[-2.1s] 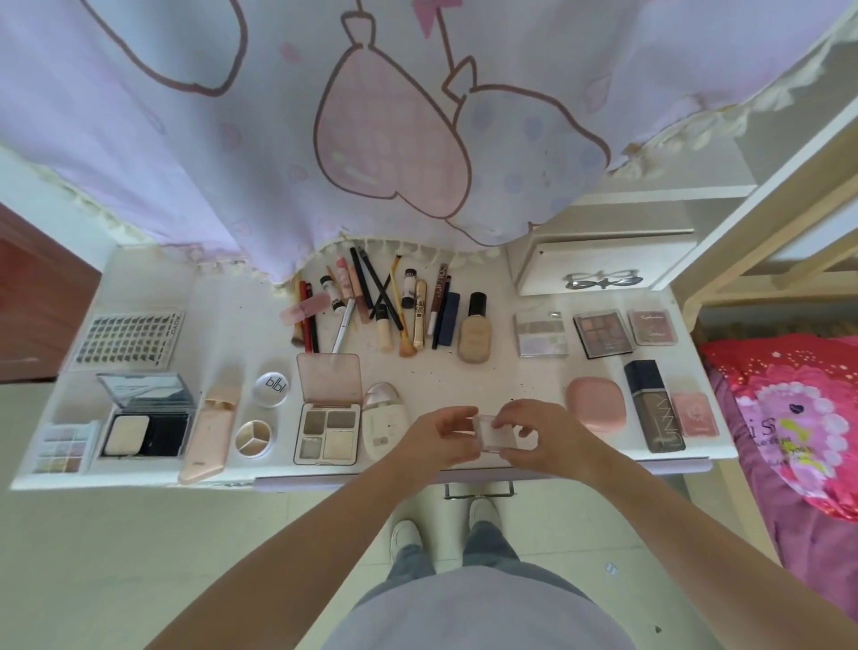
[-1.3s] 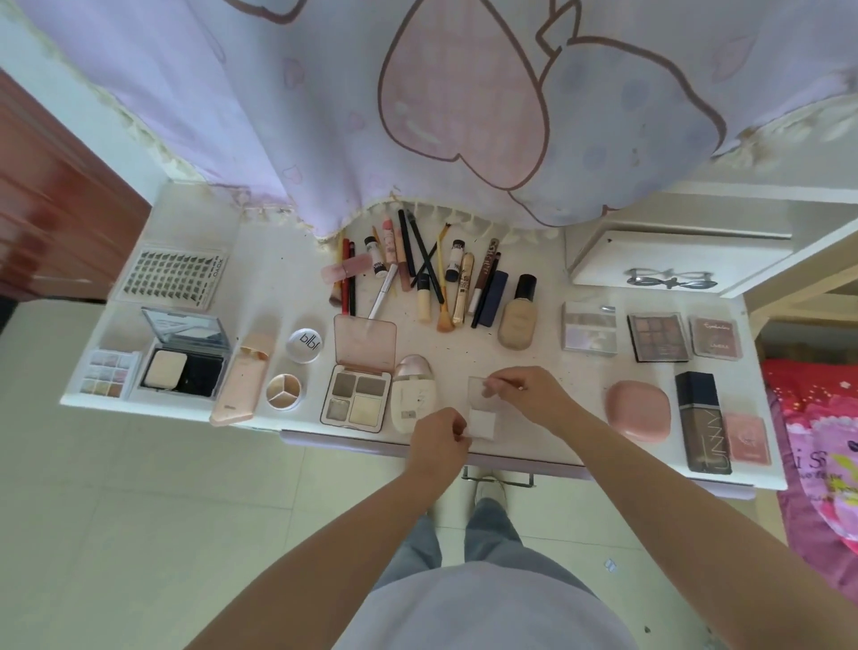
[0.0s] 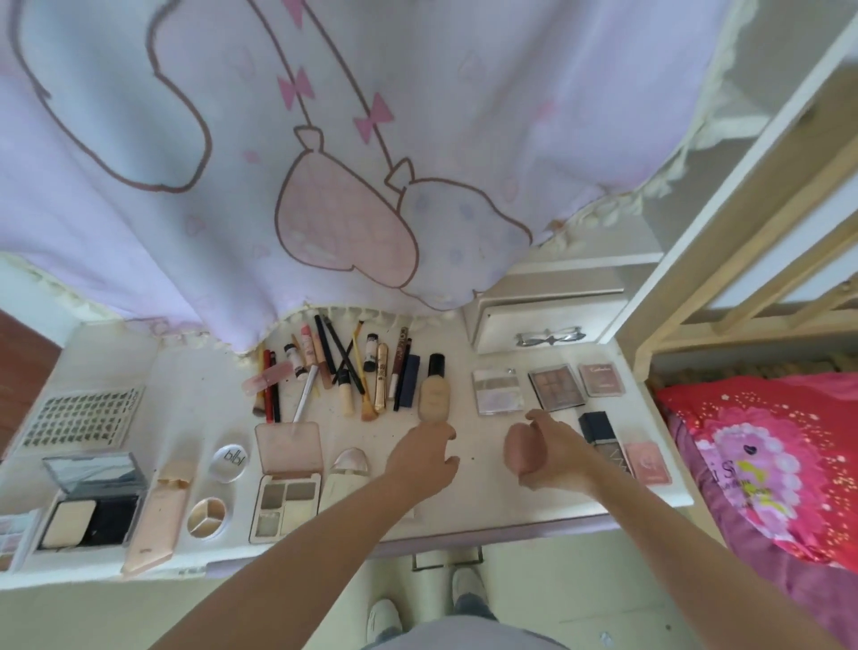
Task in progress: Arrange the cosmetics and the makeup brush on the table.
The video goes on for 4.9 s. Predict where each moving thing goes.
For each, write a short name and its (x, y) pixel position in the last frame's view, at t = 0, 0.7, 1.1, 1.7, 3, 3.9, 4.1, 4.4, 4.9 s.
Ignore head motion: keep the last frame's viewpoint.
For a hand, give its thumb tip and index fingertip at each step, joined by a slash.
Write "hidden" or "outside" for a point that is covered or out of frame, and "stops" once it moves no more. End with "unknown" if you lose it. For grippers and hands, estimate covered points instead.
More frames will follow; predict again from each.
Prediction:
round pink cushion compact: (524, 449) (459, 360) (448, 353) (461, 410) (457, 478) stops
rectangular NARS foundation bottle: (610, 454) (610, 454) (610, 454) (610, 454) (610, 454) (611, 457) (609, 472) (585, 446) (580, 253)
square black bottle cap: (595, 426) (595, 426) (595, 426) (595, 426) (595, 426) (600, 429) (598, 429) (591, 400) (621, 211)
left hand: (459, 449)/(455, 423) (454, 406)/(457, 343) (447, 398)/(445, 338) (433, 452)/(457, 394) (441, 511)/(426, 496) (487, 460)/(479, 440) (517, 456)/(504, 433) (545, 444)/(520, 405) (538, 266)/(536, 240)
right hand: (518, 480)/(518, 416) (455, 405)/(443, 329) (453, 386)/(438, 324) (496, 346)/(484, 374) (466, 418)/(460, 414) (590, 462)/(604, 451) (594, 454)/(613, 431) (576, 427)/(585, 383) (615, 249)/(608, 217)

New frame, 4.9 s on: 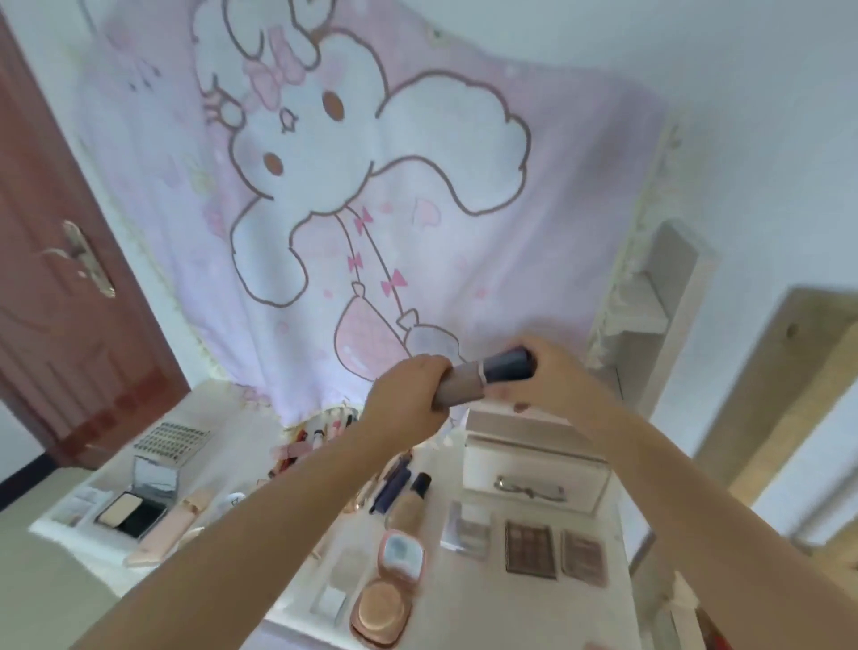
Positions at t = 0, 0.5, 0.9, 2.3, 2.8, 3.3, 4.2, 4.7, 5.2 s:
rectangular NARS foundation bottle: (459, 385) (485, 345) (409, 353) outside (434, 631) (431, 617) stops
square black bottle cap: (508, 365) (524, 350) (611, 342) (467, 611) (456, 595) (450, 585) (452, 578) stops
pink two-tone blush compact: outside outside outside outside outside outside (591, 634) (529, 559) (516, 566)
left hand: (439, 391)/(448, 374) (416, 372)/(434, 341) (372, 355)/(376, 340) outside (447, 649)/(417, 631) (447, 646)/(419, 619) (524, 610)/(515, 589) (518, 586)/(529, 546) (505, 603)/(507, 549)
right hand: (484, 387)/(490, 365) (518, 367)/(519, 344) (595, 365)/(612, 347) (480, 615)/(454, 604) (473, 587)/(440, 581) (467, 576)/(438, 557) outside/(588, 636) (530, 595)/(528, 559) (521, 597)/(503, 552)

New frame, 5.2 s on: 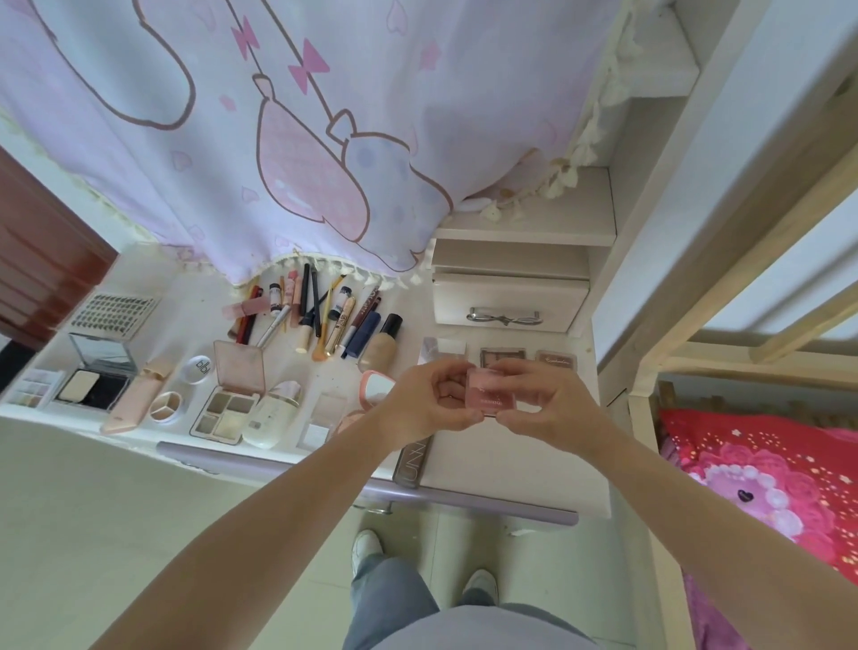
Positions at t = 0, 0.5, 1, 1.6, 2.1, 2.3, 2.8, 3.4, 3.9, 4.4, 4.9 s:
pink two-tone blush compact: (488, 391) (467, 454) (459, 458) (460, 448) stops
four-pan eyeshadow palette: (555, 360) (555, 360) (555, 360) (555, 360) (548, 374) (541, 395) (537, 375) (533, 413) (542, 424) (532, 412) (531, 460)
left hand: (478, 424)/(479, 376) (447, 478)/(466, 455) (434, 474)/(441, 466) (442, 452)/(443, 436) (442, 397)/(441, 392) (471, 390)/(471, 361) (511, 403)/(528, 352) (509, 437)/(527, 399) (528, 452)/(536, 414) (520, 450)/(526, 410) (504, 478)/(504, 435)
right hand: (492, 420)/(473, 381) (488, 409)/(473, 416) (482, 412)/(472, 419) (505, 407)/(500, 406) (550, 391)/(553, 356) (531, 416)/(539, 393) (529, 405)/(531, 357) (534, 435)/(525, 397) (545, 444)/(532, 415) (534, 411)/(527, 409) (559, 393)/(551, 421)

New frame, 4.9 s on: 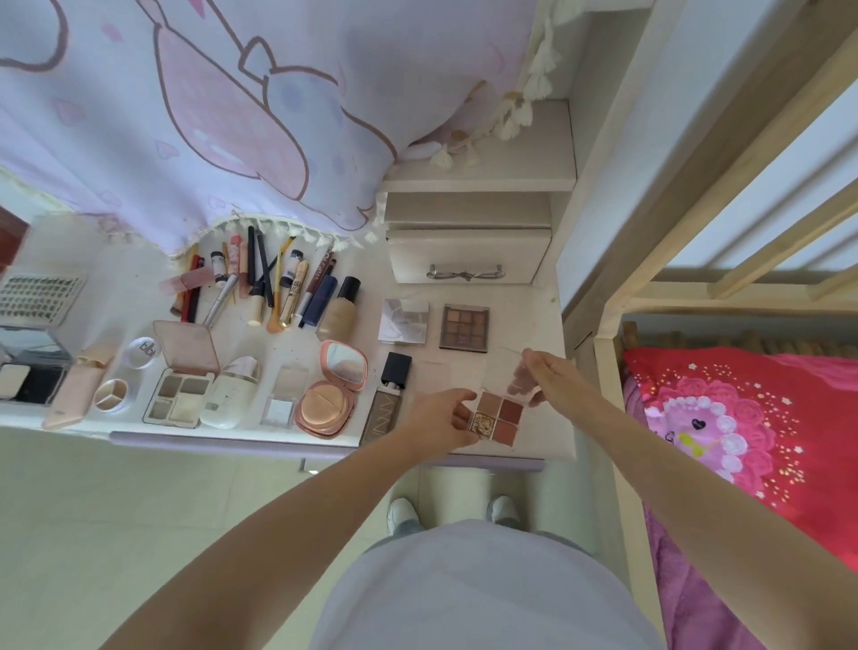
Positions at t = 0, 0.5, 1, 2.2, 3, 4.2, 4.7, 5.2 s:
dark nine-pan eyeshadow palette: (465, 328) (465, 328) (462, 327) (548, 369) (550, 425) (539, 422) stops
square silver powder compact: (404, 320) (404, 320) (404, 320) (404, 320) (404, 320) (404, 320) (400, 317) (436, 275)
left hand: (471, 437)/(470, 394) (457, 439)/(457, 433) (452, 413)/(445, 403) (526, 410)/(536, 354) (527, 438)/(521, 436) (415, 351)/(410, 353) (343, 344)/(340, 322) (421, 314)/(427, 259)
right hand: (522, 349)/(515, 377) (495, 356)/(500, 380) (473, 342)/(481, 332) (538, 393)/(538, 361) (567, 355)/(562, 371) (464, 327)/(465, 321) (404, 341)/(410, 324) (440, 308)/(424, 269)

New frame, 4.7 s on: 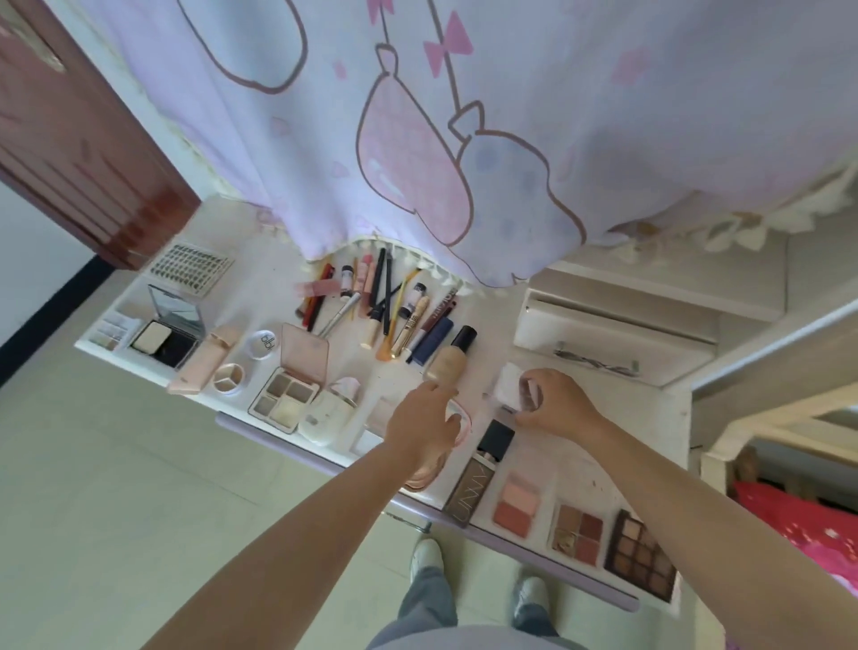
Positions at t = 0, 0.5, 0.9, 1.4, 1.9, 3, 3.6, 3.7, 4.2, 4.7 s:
square silver powder compact: (515, 389) (601, 386) (697, 408) (721, 457) (708, 474) (696, 449) (732, 419) (729, 410) (710, 425) (718, 435)
left hand: (458, 406)/(457, 380) (565, 416)/(583, 357) (643, 447)/(646, 354) (672, 467)/(661, 400) (670, 488)/(652, 424) (623, 427)/(631, 421) (619, 439)/(637, 378) (627, 430)/(650, 373) (612, 444)/(609, 424) (608, 428)/(605, 399)
right hand: (513, 415)/(524, 399) (601, 429)/(588, 377) (675, 436)/(633, 368) (672, 471)/(658, 411) (651, 457)/(635, 424) (661, 433)/(635, 416) (729, 365)/(707, 376) (729, 363)/(702, 378) (696, 393)/(686, 419) (685, 405)/(682, 400)

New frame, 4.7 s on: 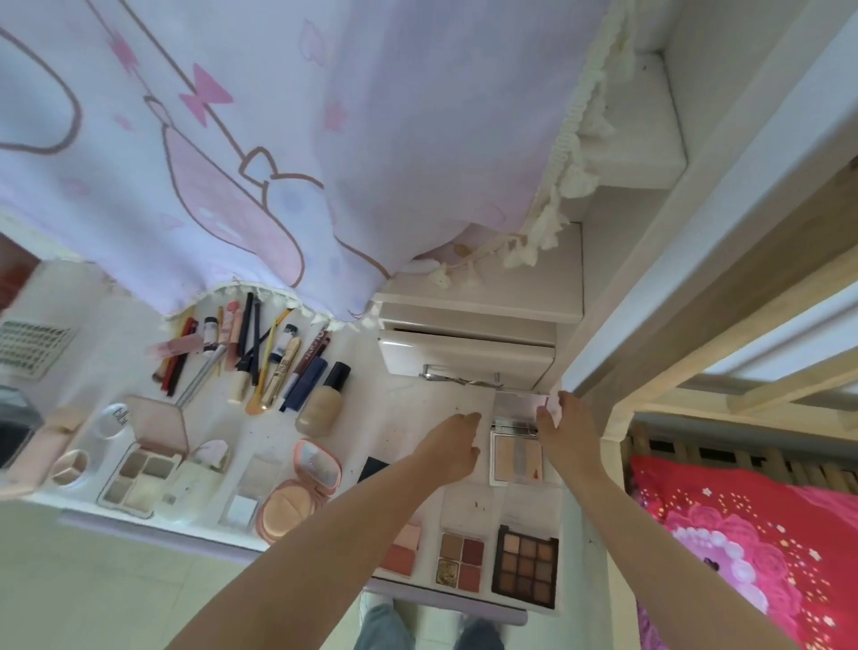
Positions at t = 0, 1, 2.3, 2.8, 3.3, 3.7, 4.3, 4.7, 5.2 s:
square silver powder compact: (517, 450) (493, 448) stops
beige foundation bottle with round black cap: (323, 402) (313, 413) (111, 282) (131, 300) (129, 320) (180, 335) (405, 387) (455, 396) (456, 402)
left hand: (475, 444)/(475, 413) (233, 411)/(245, 395) (172, 299)/(184, 267) (179, 309)/(193, 274) (187, 326)/(202, 293) (223, 347)/(235, 321) (408, 399)/(417, 374) (453, 415)/(460, 395) (454, 421)/(464, 401)
right hand: (540, 407)/(543, 401) (350, 403)/(351, 399) (178, 207)/(197, 256) (176, 255)/(220, 260) (183, 308)/(180, 253) (233, 330)/(238, 275) (463, 389)/(429, 368) (478, 398)/(465, 370) (466, 399)/(460, 376)

